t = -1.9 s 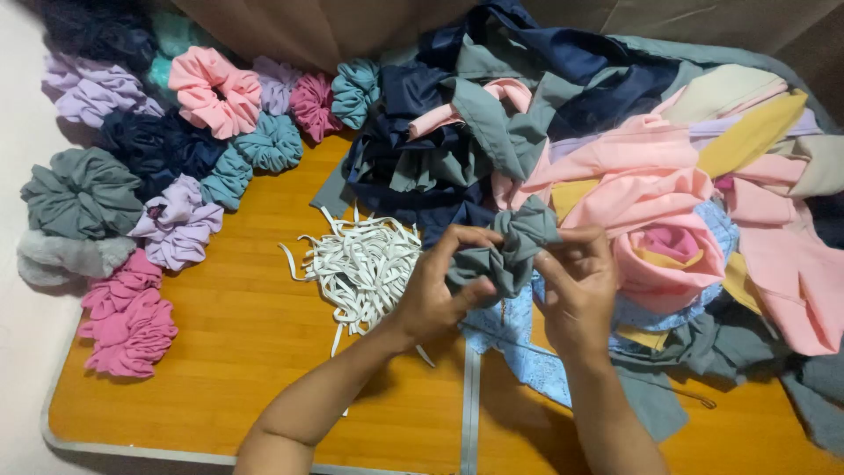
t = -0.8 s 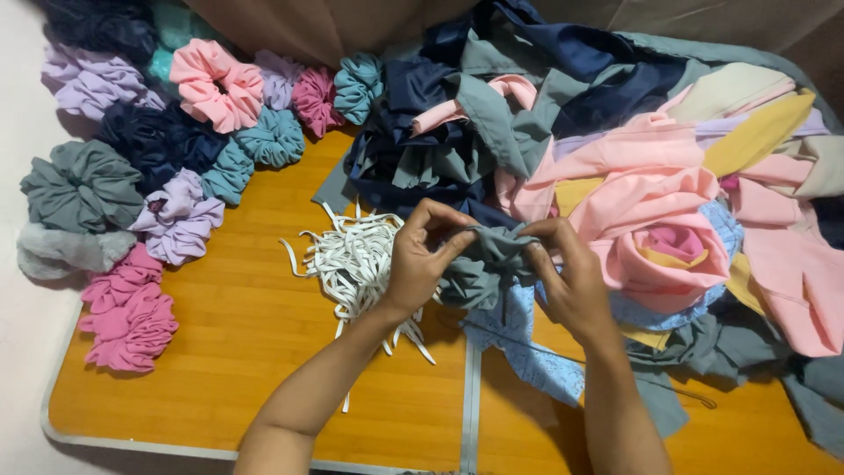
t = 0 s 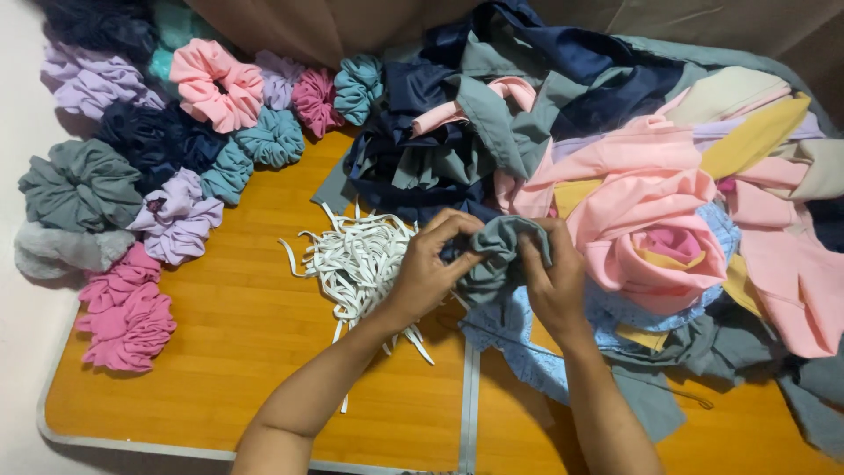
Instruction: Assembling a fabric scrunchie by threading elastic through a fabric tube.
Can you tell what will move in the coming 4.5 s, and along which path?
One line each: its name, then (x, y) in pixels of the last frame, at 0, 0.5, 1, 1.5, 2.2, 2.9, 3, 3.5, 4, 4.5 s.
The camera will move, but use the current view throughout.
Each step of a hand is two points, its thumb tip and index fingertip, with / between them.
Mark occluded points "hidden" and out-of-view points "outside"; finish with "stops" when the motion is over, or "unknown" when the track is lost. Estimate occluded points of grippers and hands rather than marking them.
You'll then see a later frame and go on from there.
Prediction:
gray-green fabric scrunchie: (496, 259) (498, 268) (525, 264) (505, 267) (503, 277) (497, 279) (495, 275) (496, 265) (489, 274) (498, 273)
left hand: (490, 249)/(483, 236) (486, 245)/(483, 216) (505, 275)/(488, 276) (491, 257)/(486, 263) (512, 285)/(489, 254) (499, 258)/(491, 250) (490, 250)/(488, 240) (488, 251)/(473, 224) (482, 252)/(476, 240) (484, 245)/(477, 239)
right hand: (527, 237)/(526, 230) (538, 231)/(538, 228) (578, 226)/(580, 223) (550, 234)/(548, 229) (531, 235)/(538, 231) (527, 238)/(523, 236) (529, 238)/(522, 239) (530, 234)/(528, 231) (505, 255)/(510, 248) (531, 243)/(530, 244)

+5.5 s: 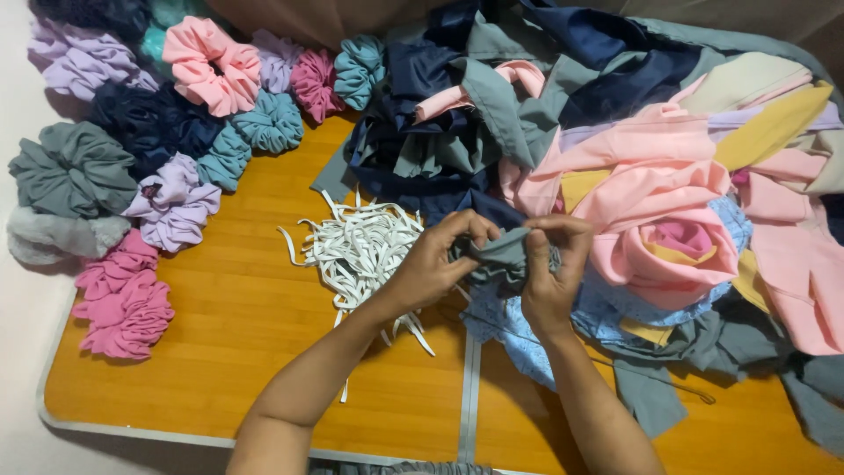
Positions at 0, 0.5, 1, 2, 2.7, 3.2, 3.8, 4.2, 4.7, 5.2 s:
gray-green fabric scrunchie: (502, 259) (508, 254) (505, 262) (482, 280) (492, 259) (506, 264) (498, 258) (492, 268) (500, 260) (498, 259)
left hand: (493, 256)/(481, 251) (494, 262)/(504, 232) (496, 257)/(491, 225) (495, 262)/(478, 243) (490, 260)/(484, 206) (500, 255)/(493, 245) (500, 242)/(483, 216) (477, 232)/(480, 228) (499, 254)/(489, 238) (493, 263)/(476, 208)
right hand: (537, 230)/(545, 224) (536, 229)/(537, 230) (546, 227)/(547, 232) (493, 245)/(502, 243) (506, 232)/(511, 235) (532, 224)/(529, 230) (535, 228)/(526, 221) (490, 254)/(490, 216) (533, 225)/(530, 223) (508, 230)/(513, 231)

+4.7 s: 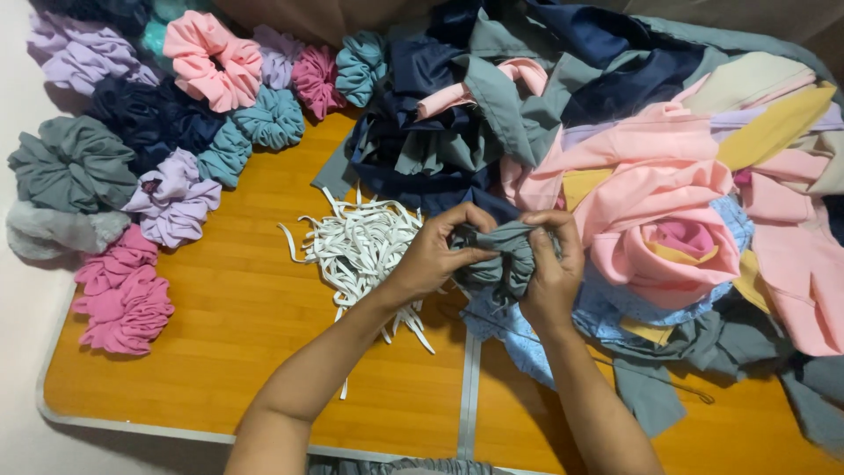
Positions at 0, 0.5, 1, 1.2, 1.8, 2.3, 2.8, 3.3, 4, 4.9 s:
gray-green fabric scrunchie: (501, 259) (499, 258) (499, 259) (499, 257) (501, 264) (482, 263) (500, 258) (508, 266) (481, 265) (478, 280)
left hand: (500, 253)/(490, 237) (494, 262)/(477, 206) (490, 235)/(499, 227) (495, 240)/(494, 235) (509, 255)/(499, 224) (488, 233)/(488, 224) (500, 256)/(498, 229) (501, 282)/(498, 240) (484, 232)/(481, 224) (493, 257)/(471, 231)
right hand: (535, 224)/(531, 222) (509, 229)/(514, 229) (529, 219)/(517, 215) (526, 219)/(516, 215) (545, 216)/(537, 221) (509, 228)/(495, 198) (549, 213)/(545, 216) (558, 222)/(550, 219) (499, 236)/(506, 226) (490, 244)/(495, 237)

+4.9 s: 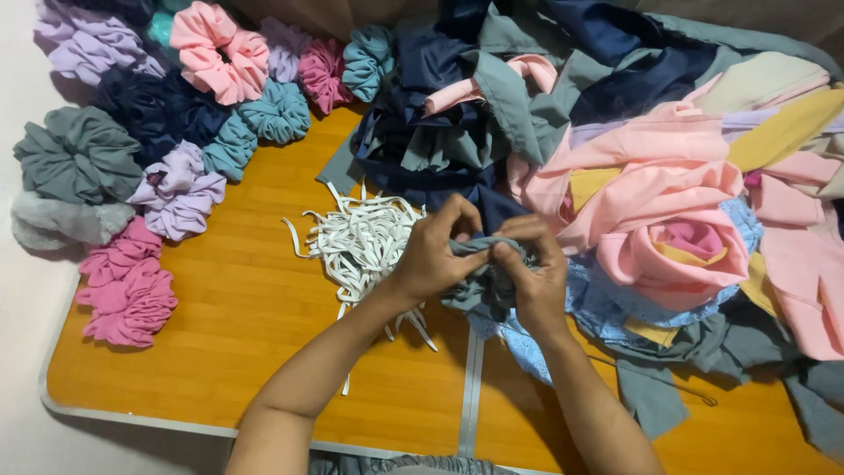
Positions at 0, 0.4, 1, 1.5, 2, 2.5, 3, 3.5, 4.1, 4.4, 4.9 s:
gray-green fabric scrunchie: (483, 277) (488, 252) (505, 260) (492, 256) (501, 254) (490, 272) (496, 255) (478, 272) (491, 248) (492, 253) (482, 261)
left hand: (498, 254)/(477, 228) (481, 225)/(486, 216) (505, 257)/(500, 233) (488, 245)/(482, 207) (480, 230)/(457, 224) (491, 248)/(495, 247) (493, 239)/(495, 234) (481, 227)/(490, 218) (479, 239)/(473, 224) (477, 229)/(486, 219) (493, 232)/(509, 228)
right hand: (496, 240)/(501, 233) (510, 232)/(514, 210) (544, 222)/(548, 219) (509, 228)/(511, 223) (532, 238)/(542, 238) (519, 240)/(526, 235) (526, 226)/(534, 226) (506, 236)/(499, 233) (529, 235)/(518, 216) (528, 226)/(524, 224) (485, 241)/(499, 227)

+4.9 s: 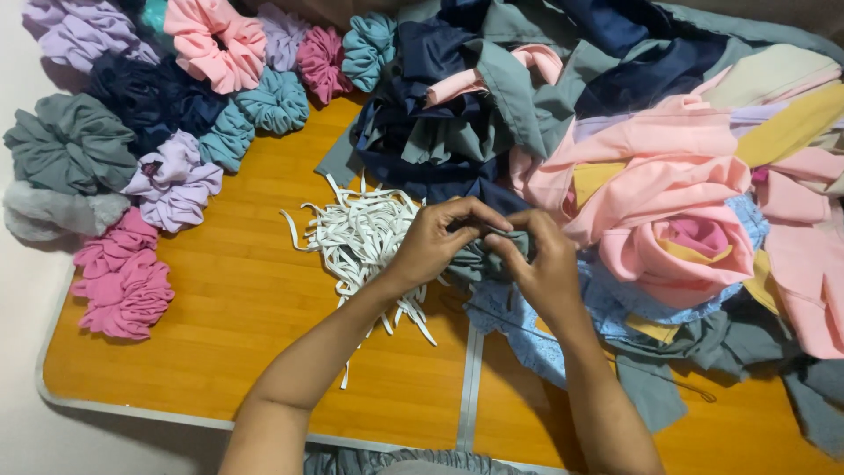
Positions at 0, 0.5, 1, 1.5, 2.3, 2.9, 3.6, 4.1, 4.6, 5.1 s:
gray-green fabric scrunchie: (485, 256) (492, 251) (483, 251) (505, 237) (484, 257) (494, 267) (487, 274) (487, 271) (491, 250) (497, 242)
left hand: (498, 226)/(514, 223) (483, 218)/(494, 200) (482, 216)/(504, 222) (483, 223)/(495, 229) (477, 202)/(481, 200) (484, 216)/(488, 200) (471, 225)/(486, 219) (509, 244)/(505, 192) (498, 236)/(491, 207) (485, 230)/(492, 187)
right hand: (488, 235)/(503, 221) (552, 213)/(549, 206) (513, 233)/(513, 218) (568, 207)/(564, 205) (476, 262)/(509, 196) (504, 244)/(513, 229) (489, 265)/(490, 231) (506, 226)/(494, 228) (512, 226)/(516, 222) (519, 227)/(526, 217)

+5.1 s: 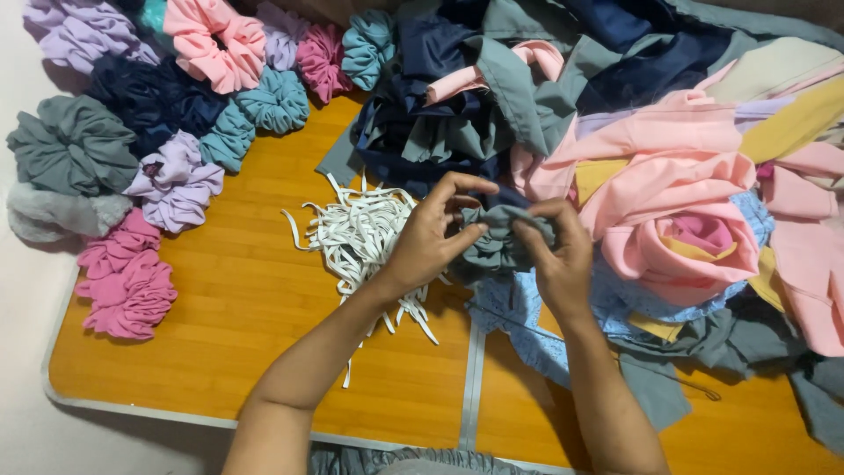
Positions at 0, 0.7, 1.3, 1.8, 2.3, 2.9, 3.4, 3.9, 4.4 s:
gray-green fabric scrunchie: (498, 240) (507, 251) (488, 268) (486, 258) (492, 256) (492, 241) (510, 235) (508, 255) (494, 244)
left hand: (486, 228)/(493, 184) (506, 249)/(506, 227) (503, 226)/(496, 219) (485, 234)/(493, 223) (510, 267)/(503, 225) (495, 228)/(496, 214) (502, 243)/(492, 237) (510, 247)/(494, 237) (490, 217)/(489, 212)
right hand: (520, 225)/(527, 215) (527, 225)/(531, 221) (509, 232)/(513, 234) (538, 239)/(507, 237) (514, 230)/(513, 228) (570, 217)/(565, 205) (541, 219)/(539, 216) (543, 219)/(541, 217) (525, 220)/(530, 203)

